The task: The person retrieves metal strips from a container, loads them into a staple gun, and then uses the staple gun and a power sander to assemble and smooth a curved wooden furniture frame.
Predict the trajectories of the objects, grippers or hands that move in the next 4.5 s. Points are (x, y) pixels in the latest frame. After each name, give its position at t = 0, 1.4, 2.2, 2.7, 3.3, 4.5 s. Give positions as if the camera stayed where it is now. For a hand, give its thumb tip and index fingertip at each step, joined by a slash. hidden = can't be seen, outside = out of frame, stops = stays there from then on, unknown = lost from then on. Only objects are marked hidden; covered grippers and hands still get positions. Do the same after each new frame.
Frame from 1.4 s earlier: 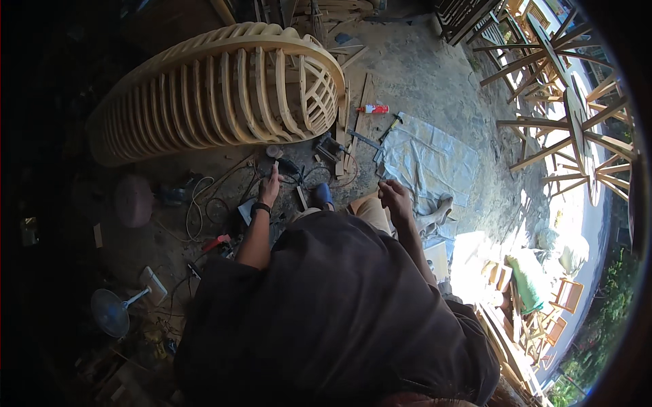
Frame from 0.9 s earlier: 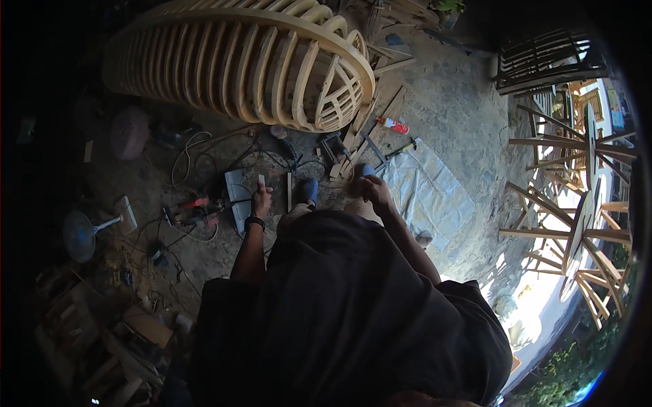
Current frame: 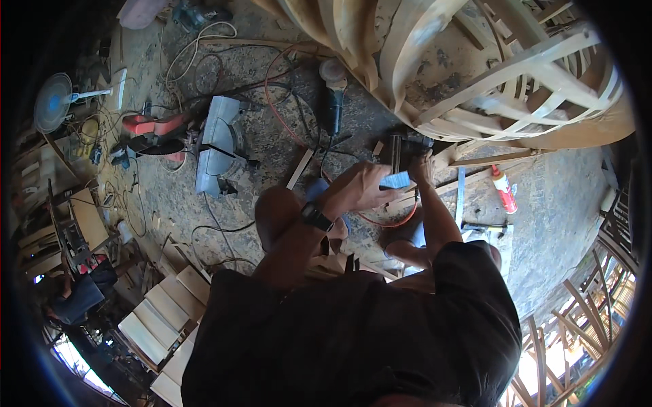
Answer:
pneumatic staple gun: (407, 149) (513, 195) (510, 222) (474, 211) (462, 204) (463, 208)
strip of metal staples: (394, 180) (448, 211) (374, 216) (416, 184) (447, 182) (444, 187)
left hand: (402, 195)/(388, 180) (449, 232)/(461, 205) (391, 232)/(380, 214) (421, 182)/(429, 166) (445, 178)/(440, 173) (459, 193)/(442, 175)
right hand: (416, 157)/(431, 149) (536, 199)/(527, 193) (530, 232)/(527, 214) (498, 227)/(488, 205) (480, 218)/(467, 205) (479, 222)/(465, 214)

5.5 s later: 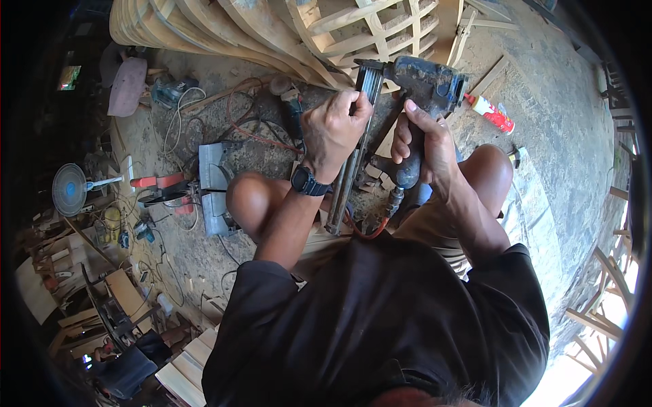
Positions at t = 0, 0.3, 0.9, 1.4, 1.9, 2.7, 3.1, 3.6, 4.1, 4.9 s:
pneumatic staple gun: (405, 112) (405, 112) (406, 111) (405, 114) (454, 104) (441, 102) (504, 52) (452, 52) (425, 42) (426, 35)
strip of metal staples: (368, 92) (366, 92) (368, 93) (365, 106) (430, 67) hidden hidden hidden hidden hidden
left hand: (362, 97)/(357, 96) (360, 97)/(354, 96) (367, 95)/(361, 92) (364, 90)/(365, 107) (235, 121)/(312, 88) (330, 90)/(349, 74) outside outside outside outside
right hand: (412, 101)/(405, 118) (411, 102)/(402, 115) (413, 100)/(406, 118) (413, 101)/(402, 112) (477, 85)/(467, 90) (444, 97)/(433, 98) (497, 41)/(494, 61) (445, 68)/(455, 49) (417, 71)/(434, 34) (425, 51)/(433, 26)

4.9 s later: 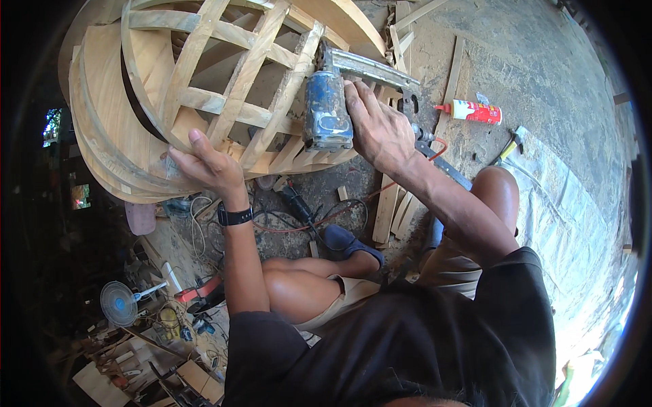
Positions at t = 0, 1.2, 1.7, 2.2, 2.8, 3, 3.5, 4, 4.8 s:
pneumatic staple gun: (351, 100) (350, 98) (356, 98) (354, 98) (413, 74) (405, 73) (393, 52) (405, 51) (389, 54)
left hand: (192, 131)/(182, 128) (199, 134)/(180, 126) (199, 133)/(185, 128) (190, 133)/(186, 125) (190, 132)/(185, 122) (190, 133)/(182, 123) (193, 130)/(186, 123) (196, 126)/(194, 127) (197, 126)/(197, 126)
right hand: (359, 117)/(352, 84) (358, 115)/(352, 83) (365, 119)/(359, 86) (365, 121)/(358, 88) (398, 73)/(403, 61) (394, 68)/(396, 73) (382, 24)/(381, 55) outside/(367, 4) outside/(360, 16)

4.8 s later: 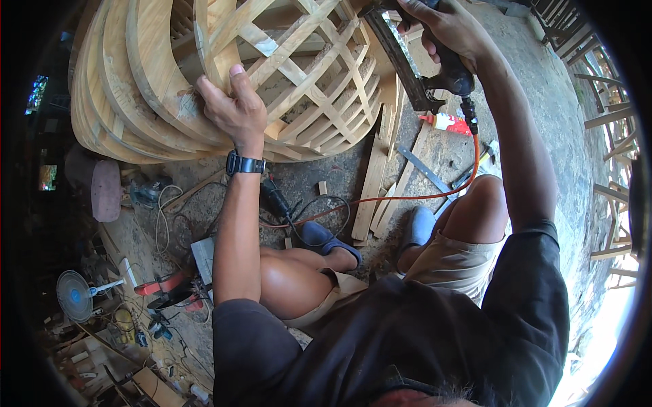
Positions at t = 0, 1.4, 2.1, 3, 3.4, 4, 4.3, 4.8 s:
pneumatic staple gun: (423, 46) (430, 72) (420, 66) (422, 67) (419, 68) (438, 103) (367, 177) (336, 178)
left hand: (238, 64)/(226, 72) (235, 66)/(221, 75) (227, 68)/(210, 70) (231, 66)/(216, 69) (231, 68)/(215, 71) (229, 70)/(225, 79) (218, 69)/(229, 78) (224, 68)/(234, 77)
right hand: outside/(405, 16) (425, 42)/(419, 66) (411, 40)/(408, 60) (419, 36)/(419, 52) (414, 35)/(410, 47) (421, 87)/(423, 98) (368, 183)/(367, 178) (327, 186)/(327, 180)

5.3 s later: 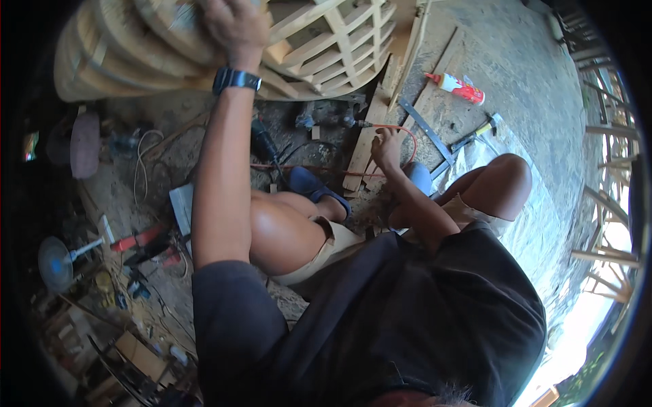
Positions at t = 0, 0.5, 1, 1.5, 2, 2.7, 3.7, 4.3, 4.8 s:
angle grinder with sanding disc: (263, 140) (263, 140) (263, 140) (263, 140) (263, 140) (263, 140) (265, 123) (315, 158) (456, 176)
left hand: outside (344, 336)/(379, 258) outside outside/(484, 402) outside/(497, 383) (149, 137)/(170, 134) (148, 169)/(170, 184) (142, 186)/(148, 169) (433, 187)/(424, 161)
right hand: (376, 138)/(377, 132) (376, 147)/(375, 145) (372, 144)/(372, 140) (373, 137)/(372, 134) (375, 134)/(376, 129) (365, 91)/(367, 89) (271, 145)/(273, 142) (342, 196)/(342, 166) (446, 186)/(450, 129)

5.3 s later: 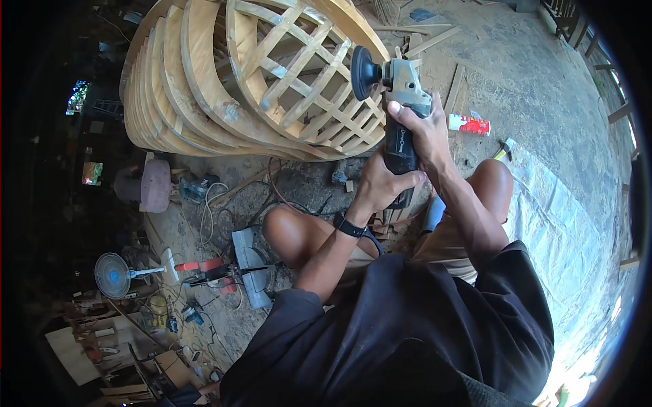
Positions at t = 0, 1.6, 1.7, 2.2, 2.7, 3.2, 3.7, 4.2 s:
angle grinder with sanding disc: (401, 120) outside outside (437, 7) (437, 12) (441, 16) (438, 20) (436, 18)
left hand: (422, 178)/(415, 158) (333, 63)/(327, 47) (325, 51)/(322, 32) (331, 50)/(331, 32) (339, 55)/(331, 33) (336, 54)/(326, 36) (342, 68)/(336, 45) (306, 41)/(301, 13)
right hand: (393, 110)/(411, 94) (440, 74)/(451, 64) (447, 72)/(457, 64) (450, 67)/(460, 59) (449, 64)/(459, 58) (450, 67)/(463, 59) (450, 64)/(459, 58) (450, 62)/(455, 56)

